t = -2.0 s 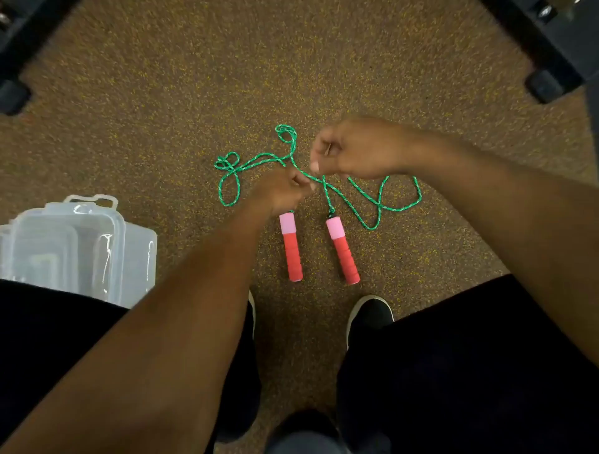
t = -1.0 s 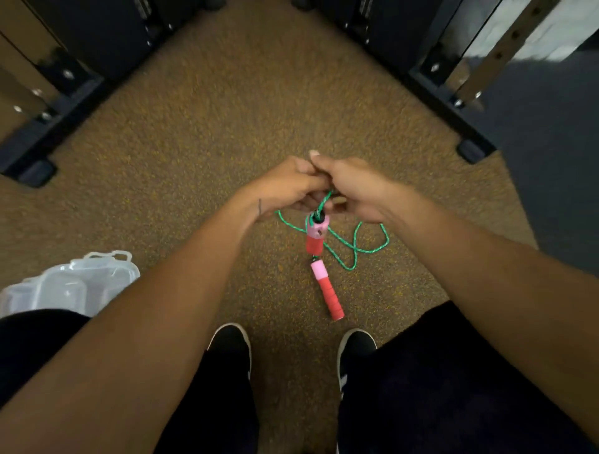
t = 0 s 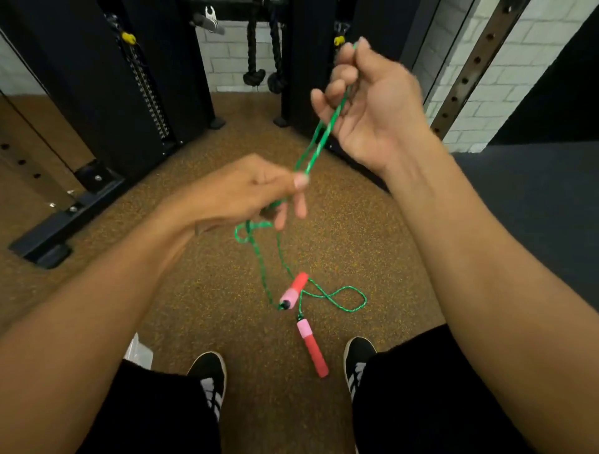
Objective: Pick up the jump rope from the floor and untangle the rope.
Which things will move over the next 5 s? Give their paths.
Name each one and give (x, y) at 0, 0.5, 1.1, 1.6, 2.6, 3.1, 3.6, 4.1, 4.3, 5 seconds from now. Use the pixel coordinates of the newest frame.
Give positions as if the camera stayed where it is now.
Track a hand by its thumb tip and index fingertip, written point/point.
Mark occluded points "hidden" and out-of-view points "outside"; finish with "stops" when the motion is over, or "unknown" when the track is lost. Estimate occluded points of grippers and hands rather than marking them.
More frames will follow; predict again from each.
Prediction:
green jump rope with red and pink handles: (279, 203) (321, 202) (320, 231) (303, 214) (332, 233) (314, 185) (269, 112) (308, 123) (285, 101) (275, 118)
left hand: (309, 177)/(305, 213) (273, 296)/(272, 299) (325, 241)/(330, 253) (325, 164)/(332, 183) (342, 186)/(336, 196) (271, 132)/(282, 151) (192, 70)/(198, 89) (307, 127)/(314, 153) (177, 111)/(194, 125) (227, 104)/(242, 134)
right hand: (352, 50)/(334, 60) (424, 5)/(419, 4) (332, 85)/(323, 95) (311, 98)/(293, 112) (324, 136)/(303, 140) (324, 194)/(329, 215) (344, 146)/(343, 174) (308, 114)/(317, 146) (396, 75)/(403, 113) (309, 110)/(323, 139)

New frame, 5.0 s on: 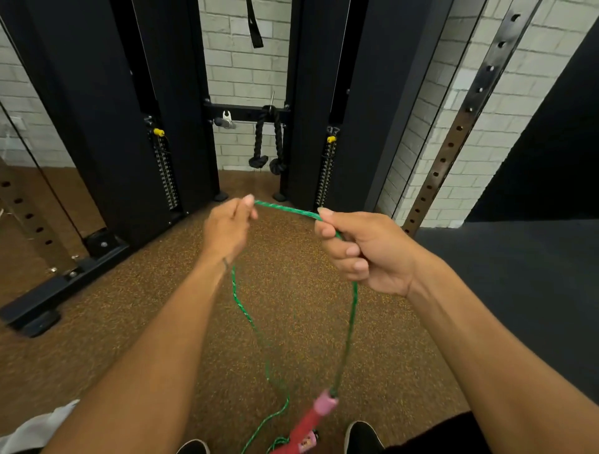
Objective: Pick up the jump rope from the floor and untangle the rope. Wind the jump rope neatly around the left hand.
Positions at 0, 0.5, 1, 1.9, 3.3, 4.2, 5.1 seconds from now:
green jump rope with red and pink handles: (288, 210) (277, 273) (301, 293) (282, 288) (287, 295) (291, 289) (301, 272)
left hand: (248, 195)/(257, 217) (266, 287)/(272, 306) (318, 297)/(326, 319) (303, 242)/(316, 261) (310, 283)/(323, 282) (316, 268)/(334, 267) (315, 248)/(334, 230)
right hand: (319, 209)/(331, 232) (300, 184)/(309, 206) (353, 163)/(347, 175) (323, 245)/(315, 260) (301, 256)/(304, 260) (324, 234)/(324, 249) (309, 262)/(299, 274)

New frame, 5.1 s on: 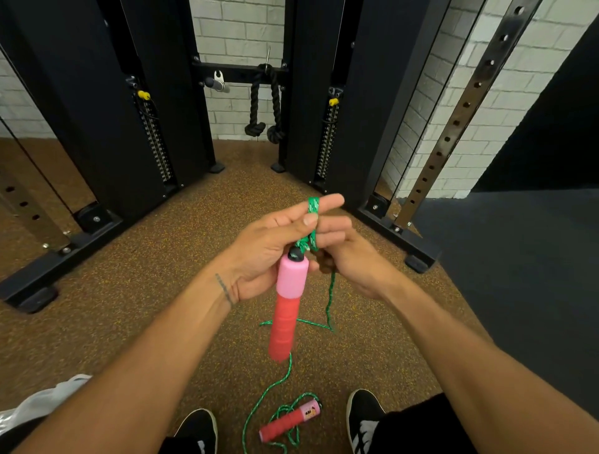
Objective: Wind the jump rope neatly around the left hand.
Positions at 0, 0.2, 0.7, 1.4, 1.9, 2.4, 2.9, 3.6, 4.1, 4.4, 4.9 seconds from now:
green jump rope with red and pink handles: (304, 245) (293, 236) (299, 258) (302, 253) (284, 237) (298, 251) (299, 236) (289, 249) (298, 252) (293, 234) (289, 235)
left hand: (320, 218)/(342, 198) (305, 211)/(318, 189) (312, 231)/(337, 231) (317, 225)/(347, 224) (294, 207)/(314, 203) (314, 227)/(340, 232) (305, 212)/(330, 203) (304, 232)/(320, 233) (311, 233)/(335, 234) (299, 215)/(325, 209) (294, 219)/(310, 207)
right hand: (312, 235)/(301, 247) (291, 248)/(298, 271) (323, 198)/(323, 214) (314, 220)/(302, 233) (289, 253)/(291, 275) (325, 195)/(326, 216) (307, 234)/(293, 245) (307, 237)/(310, 253) (321, 203)/(319, 219) (308, 223)/(298, 238) (285, 258)/(286, 278)

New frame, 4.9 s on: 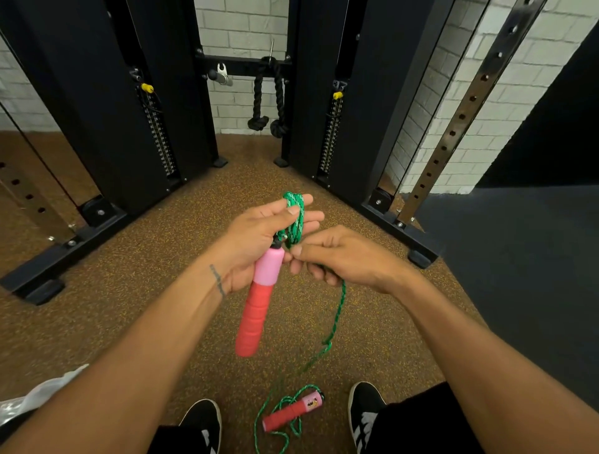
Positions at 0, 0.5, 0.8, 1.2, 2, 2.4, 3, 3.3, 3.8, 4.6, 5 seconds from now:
green jump rope with red and pink handles: (294, 227) (305, 245) (309, 244) (307, 237) (295, 239) (303, 241) (304, 231) (299, 228) (298, 224) (310, 235) (306, 220)
left hand: (299, 212)/(315, 199) (311, 225)/(330, 226) (317, 224)/(340, 229) (314, 218)/(336, 216) (303, 222)/(320, 222) (316, 218)/(338, 226) (310, 215)/(331, 206) (310, 221)/(321, 203) (310, 225)/(321, 215) (287, 188)/(345, 225) (281, 184)/(330, 197)
right hand: (290, 250)/(291, 270) (320, 204)/(322, 213) (324, 197)/(322, 213) (313, 225)/(296, 233) (309, 237)/(306, 250) (325, 198)/(325, 211) (309, 229)/(293, 239) (295, 244)/(295, 264) (296, 252)/(298, 261) (317, 211)/(308, 226) (314, 227)/(303, 235)

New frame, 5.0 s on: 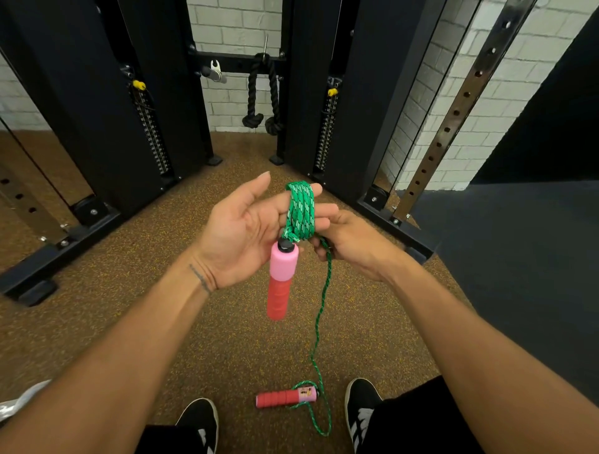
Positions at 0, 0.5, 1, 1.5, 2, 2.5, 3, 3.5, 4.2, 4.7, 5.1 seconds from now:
green jump rope with red and pink handles: (299, 217) (288, 205) (293, 217) (282, 216) (297, 239) (300, 240) (287, 217) (279, 217) (271, 217) (295, 239) (297, 237)
left hand: (273, 181)/(323, 194) (296, 214)/(310, 178) (296, 193)/(320, 188) (284, 190)/(300, 187) (301, 213)/(320, 224) (304, 213)/(332, 224) (286, 188)/(310, 192) (278, 190)/(296, 196) (270, 186)/(290, 196) (303, 212)/(322, 225) (303, 208)/(329, 221)
right hand: (308, 224)/(297, 232) (299, 229)/(290, 237) (299, 234)/(291, 235) (279, 255)/(287, 267) (315, 204)/(313, 208) (311, 201)/(306, 215) (299, 230)/(290, 240) (286, 254)/(297, 267) (280, 256)/(289, 266) (315, 199)/(311, 208) (316, 196)/(308, 210)

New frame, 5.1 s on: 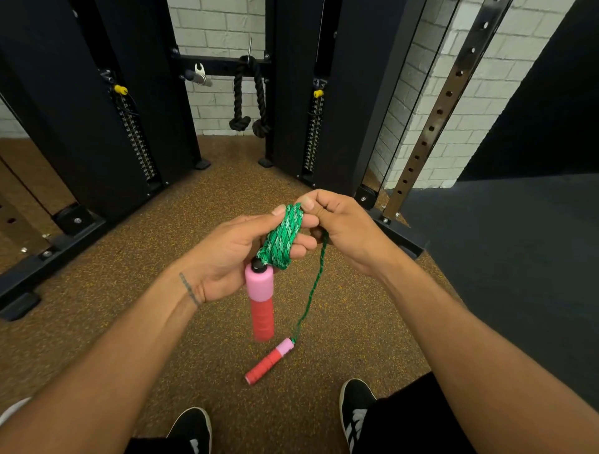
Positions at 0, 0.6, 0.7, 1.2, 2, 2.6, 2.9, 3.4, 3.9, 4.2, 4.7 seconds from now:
green jump rope with red and pink handles: (281, 241) (277, 225) (276, 222) (267, 219) (258, 221) (282, 256) (288, 242) (280, 220) (265, 216) (276, 232) (278, 251)
left hand: (285, 211)/(312, 223) (273, 198)/(299, 202) (269, 192)/(298, 198) (266, 200)/(286, 196) (256, 199)/(274, 202) (293, 234)/(313, 248) (306, 245)/(320, 241) (291, 221)/(308, 210) (279, 225)/(286, 199) (292, 236)/(300, 229) (293, 224)/(303, 252)
right hand: (299, 198)/(291, 213) (286, 236)/(276, 241) (284, 240)/(273, 245) (280, 253)/(282, 265) (272, 265)/(272, 275) (293, 220)/(299, 223) (305, 209)/(301, 214) (295, 223)/(291, 242) (273, 272)/(264, 276) (277, 256)/(285, 260) (283, 237)/(293, 218)

